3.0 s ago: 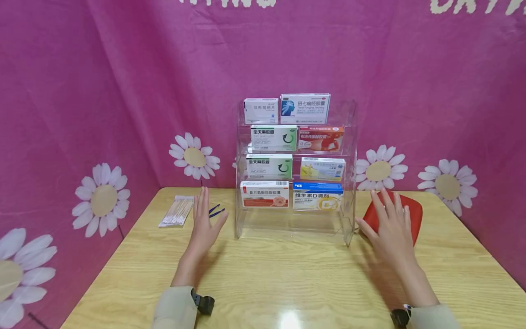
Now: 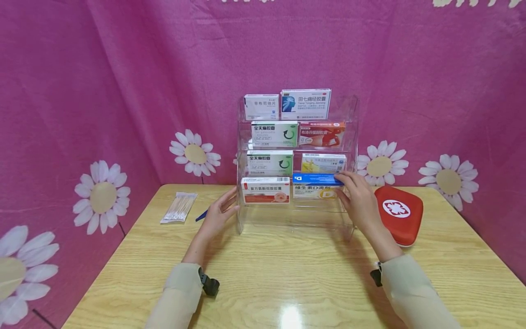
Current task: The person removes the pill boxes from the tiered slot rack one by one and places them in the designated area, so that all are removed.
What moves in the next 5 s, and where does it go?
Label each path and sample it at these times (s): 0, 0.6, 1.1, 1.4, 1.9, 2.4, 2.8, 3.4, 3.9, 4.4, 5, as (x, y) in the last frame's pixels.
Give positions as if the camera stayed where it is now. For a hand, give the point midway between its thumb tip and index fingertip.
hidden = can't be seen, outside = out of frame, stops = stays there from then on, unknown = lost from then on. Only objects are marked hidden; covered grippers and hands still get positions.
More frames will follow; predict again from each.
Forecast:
blue, white and orange vitamin D box: (318, 186) (320, 181) (320, 179) (309, 189) (284, 213) (266, 234) (258, 242) (252, 248) (248, 252) (246, 253) (246, 256)
right hand: (335, 182) (338, 180) (340, 184) (329, 194) (305, 213) (285, 228) (277, 233) (271, 237) (268, 239) stops

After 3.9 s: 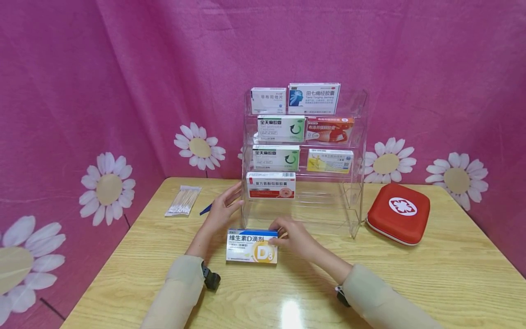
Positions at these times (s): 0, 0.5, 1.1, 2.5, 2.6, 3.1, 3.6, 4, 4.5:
right hand: (272, 235) (270, 236) (271, 238) (295, 191) (296, 189) (291, 181) (291, 183) (292, 182) (302, 181)

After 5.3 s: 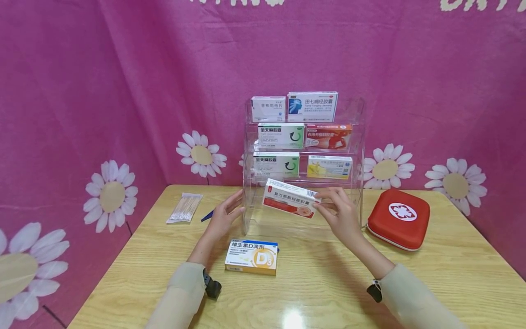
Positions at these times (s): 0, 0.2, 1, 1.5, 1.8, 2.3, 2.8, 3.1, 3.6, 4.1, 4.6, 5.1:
white and red medicine box: (290, 198) (293, 209) (309, 246) (310, 255) (309, 258) (309, 258) (308, 260) stops
right hand: (315, 200) (319, 209) (332, 238) (332, 244) (331, 244) (330, 245) (328, 248) (329, 250) (331, 241) (339, 207) (345, 173) (340, 164)

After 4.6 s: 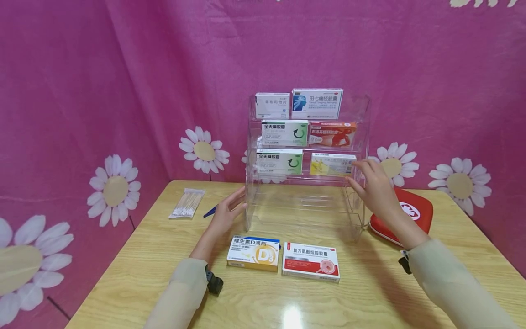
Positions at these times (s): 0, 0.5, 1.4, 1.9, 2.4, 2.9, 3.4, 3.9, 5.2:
yellow and white medicine box: (333, 164) (333, 164) (332, 165) (331, 165) (332, 156) (315, 177) (276, 242) (255, 279) (246, 289)
right hand: (349, 171) (344, 162) (344, 162) (343, 160) (347, 157) (333, 182) (293, 239) (272, 269) (262, 274)

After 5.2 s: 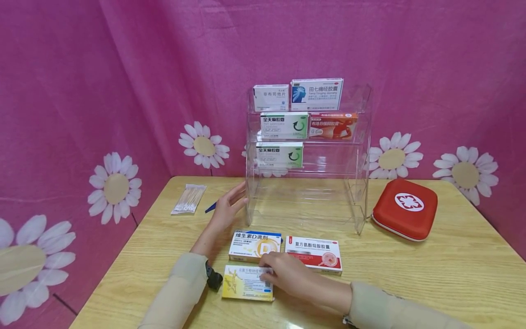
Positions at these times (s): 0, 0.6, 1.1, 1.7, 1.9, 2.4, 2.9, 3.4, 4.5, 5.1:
green and white medicine box: (279, 155) (279, 155) (279, 155) (279, 155) (279, 155) (279, 155) (280, 155) (283, 154) (302, 149) (307, 194)
right hand: (264, 269) (265, 269) (275, 233) (299, 172) (300, 162) (297, 154) (298, 153) (302, 151) (324, 153) (333, 198)

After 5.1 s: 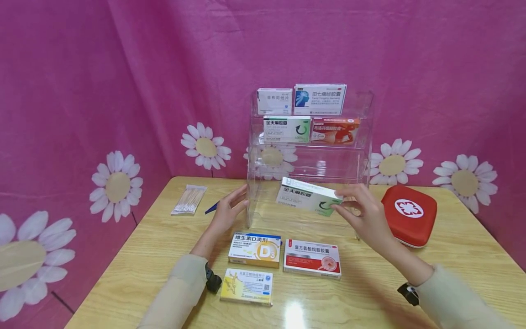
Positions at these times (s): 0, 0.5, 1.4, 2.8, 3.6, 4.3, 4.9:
green and white medicine box: (308, 197) (312, 249) (315, 294) (312, 300) stops
right hand: (334, 202) (337, 247) (339, 284) (332, 289) (351, 212) (355, 137) (348, 128)

